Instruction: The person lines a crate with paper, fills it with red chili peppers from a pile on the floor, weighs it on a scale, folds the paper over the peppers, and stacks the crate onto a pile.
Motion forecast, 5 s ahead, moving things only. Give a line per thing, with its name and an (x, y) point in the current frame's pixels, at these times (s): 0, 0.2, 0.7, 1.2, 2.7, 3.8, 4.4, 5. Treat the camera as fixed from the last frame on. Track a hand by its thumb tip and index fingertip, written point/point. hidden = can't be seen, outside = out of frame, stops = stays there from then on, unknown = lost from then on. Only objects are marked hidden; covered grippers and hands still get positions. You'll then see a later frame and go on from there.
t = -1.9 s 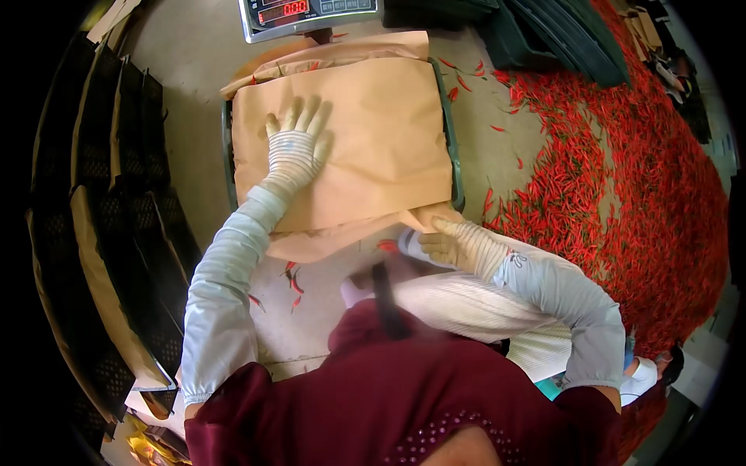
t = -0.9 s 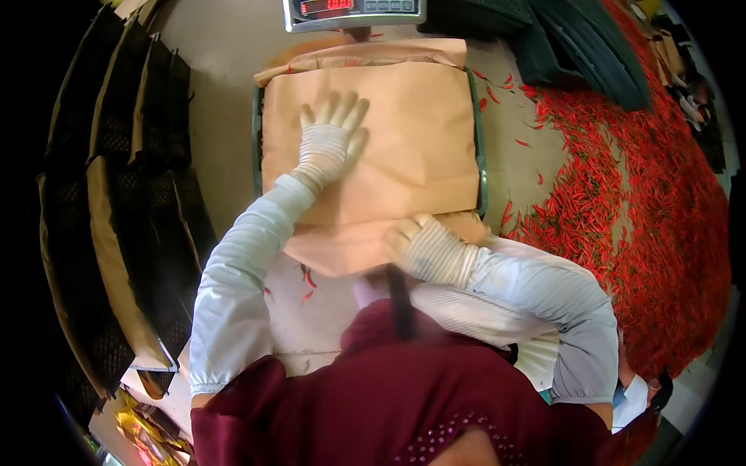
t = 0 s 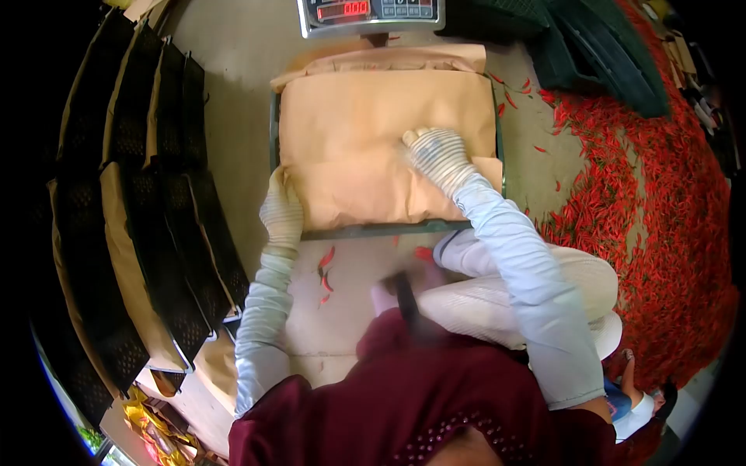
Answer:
dark green plastic crate of chili peppers: (387, 149) (387, 149) (387, 149) (387, 149) (387, 149) (387, 149) (385, 176) (372, 147)
brown paper liner: (387, 144) (391, 139) (387, 142) (387, 169) (389, 153) (376, 181) (380, 179) (371, 153)
left hand: (291, 184)/(280, 174) (316, 156)/(305, 138) (395, 134)/(398, 101) (396, 169)/(405, 139) (394, 171)/(391, 142) (224, 201)/(209, 185) (293, 184)/(265, 172) (289, 202)/(263, 199)
right hand: (403, 152)/(413, 147) (410, 143)/(417, 140) (490, 53)/(499, 61) (490, 69)/(466, 84) (506, 107)/(467, 115) (367, 271)/(347, 251) (475, 181)/(487, 181) (464, 107)/(471, 99)

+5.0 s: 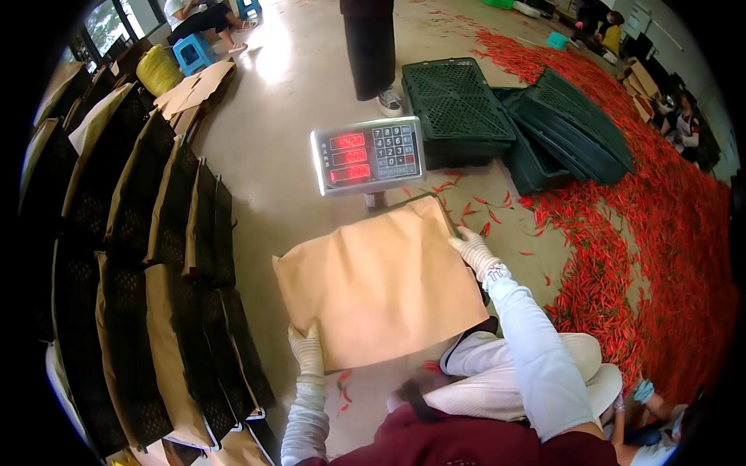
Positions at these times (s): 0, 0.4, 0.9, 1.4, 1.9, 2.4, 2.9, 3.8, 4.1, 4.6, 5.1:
brown paper liner: (379, 283) (376, 287) (376, 287) (376, 287) (380, 280) (377, 284) (378, 277) (378, 284) (378, 285) (388, 304) (388, 304)
small handful of red chili peppers: hidden hidden hidden hidden hidden hidden hidden hidden (424, 326) (501, 333) hidden
left hand: (313, 322)/(291, 318) (282, 322)/(254, 312) (258, 325)/(239, 314) (365, 371)/(371, 330) (324, 296)/(329, 279) (355, 347)/(354, 328) (383, 379)/(381, 360) (393, 396)/(395, 374) (412, 405)/(421, 385) (393, 415)/(404, 401) (421, 401)/(435, 385)
right hand: (449, 241)/(456, 230) (493, 226)/(495, 218) (508, 230)/(505, 222) (498, 280)/(502, 279) (439, 330)/(421, 313) (435, 315)/(426, 301) (446, 353)/(435, 345) (399, 326)/(398, 317) (440, 334)/(438, 319) (548, 324)/(546, 306) (490, 264)/(483, 260)

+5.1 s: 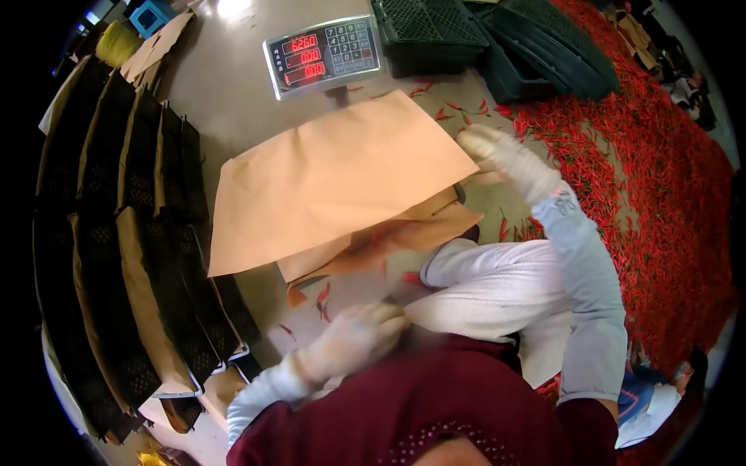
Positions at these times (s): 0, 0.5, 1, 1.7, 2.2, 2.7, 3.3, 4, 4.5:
dark green plastic crate of chili peppers: (353, 192) (353, 192) (347, 183) (339, 190) (339, 191) (357, 179) (354, 188) (558, 145) hidden
brown paper liner: (343, 186) (334, 194) (342, 182) (329, 192) (326, 193) (355, 177) (347, 192) (568, 115) hidden
left hand: (393, 308)/(407, 287) (375, 253)/(377, 230) (302, 262)/(294, 251) (304, 262)/(295, 256) (282, 244)/(264, 252) (295, 262)/(277, 268) (281, 272)/(269, 283) (485, 226)/(456, 220) unknown
right hand: (451, 141)/(445, 142) (445, 191)/(450, 192) (446, 192)/(443, 192) (420, 160)/(439, 141) (427, 152)/(438, 140) (422, 152)/(429, 128) (423, 148)/(428, 134) (654, 163)/(646, 169) unknown

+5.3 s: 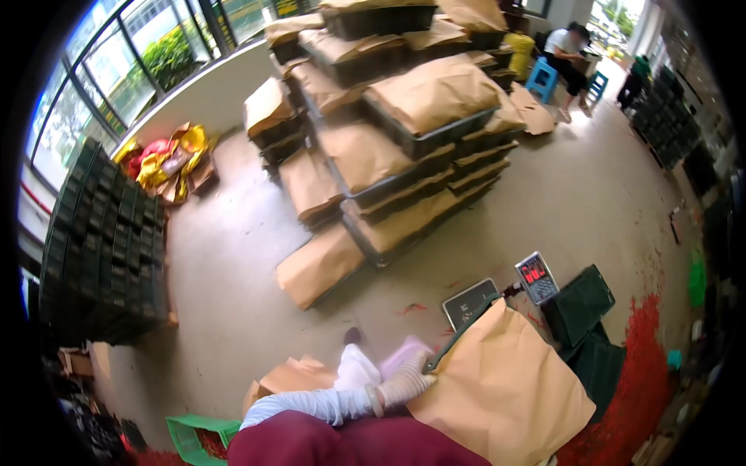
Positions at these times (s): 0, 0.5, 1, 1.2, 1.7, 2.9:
dark green plastic crate of chili peppers: (501, 387) (318, 275) (213, 267) (194, 254) (183, 209) (302, 162)
brown paper liner: (504, 388) (318, 275) (213, 269) (194, 254) (183, 209) (302, 162)
left hand: (435, 374)/(431, 355) (236, 303)/(231, 298) (181, 342)/(176, 341) (158, 316)/(154, 319) (137, 247)/(136, 249) (284, 139)/(290, 134)
right hand: (554, 448)/(552, 447) (429, 289)/(434, 288) (270, 219)/(280, 219) (242, 219)/(250, 216) (228, 190)/(227, 191) (306, 194)/(313, 198)

